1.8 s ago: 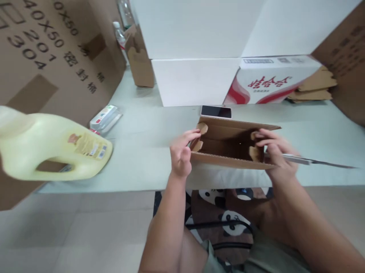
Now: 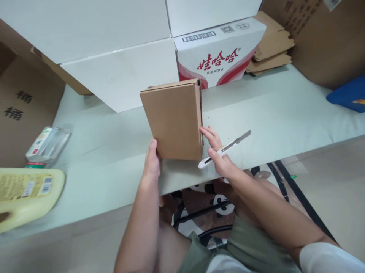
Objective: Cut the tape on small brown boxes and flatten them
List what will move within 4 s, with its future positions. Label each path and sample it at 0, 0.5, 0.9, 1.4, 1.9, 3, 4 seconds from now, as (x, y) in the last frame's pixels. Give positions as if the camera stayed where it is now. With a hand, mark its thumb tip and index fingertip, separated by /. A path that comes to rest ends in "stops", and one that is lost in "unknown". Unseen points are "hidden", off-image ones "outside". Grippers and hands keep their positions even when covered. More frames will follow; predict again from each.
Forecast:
white utility knife: (224, 150) (255, 170) (247, 159) (245, 126) (238, 181) hidden (230, 139)
small brown cardboard box: (173, 121) (192, 125) (186, 136) (194, 135) (193, 134) (194, 134) (174, 141)
left hand: (153, 138)/(162, 135) (175, 143)/(182, 142) (171, 151)/(171, 136) (187, 152)/(192, 135) (188, 152)/(192, 135) (188, 153)/(192, 136) (151, 168)/(145, 153)
right hand: (207, 151)/(198, 131) (227, 164)/(208, 148) (221, 160)/(204, 157) (236, 131)/(242, 127) (232, 245)/(222, 164) unknown

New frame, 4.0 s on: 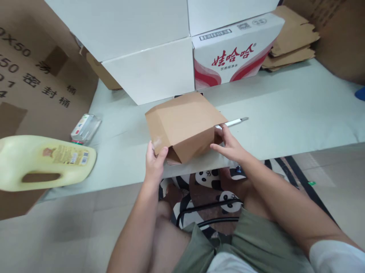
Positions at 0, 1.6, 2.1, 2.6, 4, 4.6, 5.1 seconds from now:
white utility knife: (232, 123) (232, 123) (232, 123) (232, 123) (232, 123) (223, 127) (161, 119)
small brown cardboard box: (185, 127) (185, 132) (214, 114) outside (277, 31) stops
left hand: (165, 147)/(160, 137) (139, 133)/(154, 130) (145, 126)/(158, 121) (152, 127)/(167, 123) (157, 118)/(166, 123) (129, 131)/(142, 133) (98, 149)/(105, 148)
right hand: (210, 144)/(210, 123) (228, 126)/(230, 124) (253, 122)/(253, 124) outside unknown

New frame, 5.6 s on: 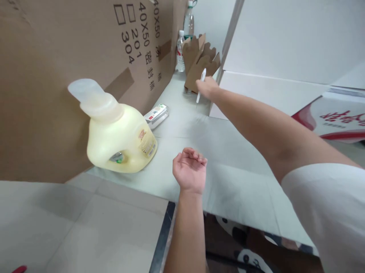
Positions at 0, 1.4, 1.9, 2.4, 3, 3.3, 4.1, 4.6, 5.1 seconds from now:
white utility knife: (201, 86) (339, 192) outside outside outside outside outside outside outside
small brown cardboard box: (202, 70) (273, 134) (303, 173) (336, 186) (338, 183) (334, 184) (339, 183) (344, 183) (339, 183)
left hand: (181, 151)/(189, 154) (219, 153)/(208, 140) (285, 161)/(262, 144) (312, 170)/(273, 154) (307, 168)/(279, 144) (301, 168)/(289, 153) (314, 178)/(297, 154) (314, 179)/(300, 153) (320, 180)/(302, 154)
right hand: (196, 80)/(196, 83) (338, 173)/(348, 176) (342, 185)/(333, 184) outside outside outside outside outside outside

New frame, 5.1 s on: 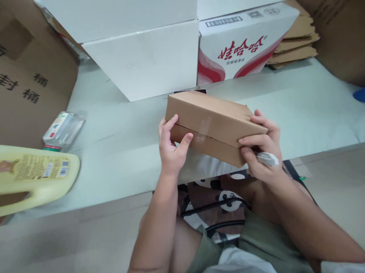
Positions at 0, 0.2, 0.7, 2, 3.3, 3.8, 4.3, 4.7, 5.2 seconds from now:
white utility knife: (266, 159) (267, 157) (268, 158) (284, 141) hidden (233, 162) (237, 161) (239, 160) (233, 157)
small brown cardboard box: (213, 127) (214, 127) (216, 125) (213, 119) (211, 111) (213, 111) (214, 109) (207, 109) (203, 107)
left hand: (192, 135)/(177, 116) (193, 135)/(178, 116) (204, 139)/(180, 116) (202, 141)/(168, 114) (202, 135)/(168, 115) (203, 135)/(171, 116) (204, 136)/(173, 118) (200, 132)/(165, 116) (199, 130)/(167, 111)
right hand: (241, 149)/(238, 146) (240, 148)/(239, 146) (241, 148)/(241, 145) (284, 129)/(278, 123) unknown

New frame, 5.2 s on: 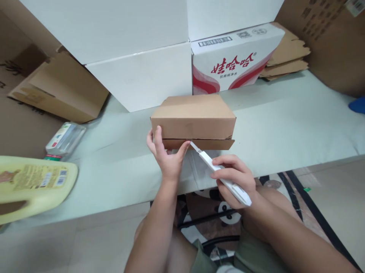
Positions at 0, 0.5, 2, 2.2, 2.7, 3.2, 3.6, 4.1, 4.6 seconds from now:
white utility knife: (220, 173) (214, 169) (223, 169) (221, 168) (224, 169) (222, 167) (218, 166) (231, 170) (283, 136)
left hand: (190, 143)/(159, 126) (190, 143)/(168, 126) (192, 145)/(163, 126) (191, 144)/(161, 125) (194, 146)/(162, 126) (192, 145)/(160, 125) (194, 146)/(165, 126) (197, 147)/(166, 125) (190, 148)/(166, 128)
right hand: (219, 177)/(212, 180) (215, 173)/(205, 173) (218, 177)/(214, 175) (216, 173)/(211, 173) (220, 173)/(214, 174) (220, 171)/(213, 174) (213, 169)/(207, 171) (230, 174)/(221, 171) (289, 134)/(279, 132)

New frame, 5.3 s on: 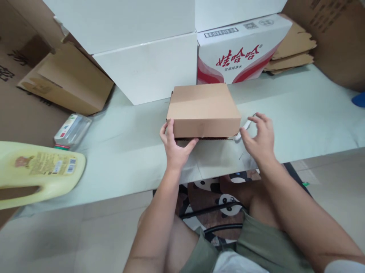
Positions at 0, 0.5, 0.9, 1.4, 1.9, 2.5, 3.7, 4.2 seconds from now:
white utility knife: (244, 129) (249, 123) stops
small brown cardboard box: (203, 111) (208, 113) (206, 114) (188, 124) (206, 121) (198, 117) (192, 147) hidden
left hand: (197, 140)/(171, 119) (204, 143)/(181, 122) (190, 140)/(179, 123) (151, 135)/(141, 129) (150, 129)/(151, 132) (179, 141)/(163, 137) unknown
right hand: (238, 132)/(244, 121) (208, 138)/(209, 129) (207, 142)/(206, 139) (235, 127)/(235, 116) (239, 133)/(246, 130) (224, 137)/(228, 136) (249, 149)/(246, 153) unknown

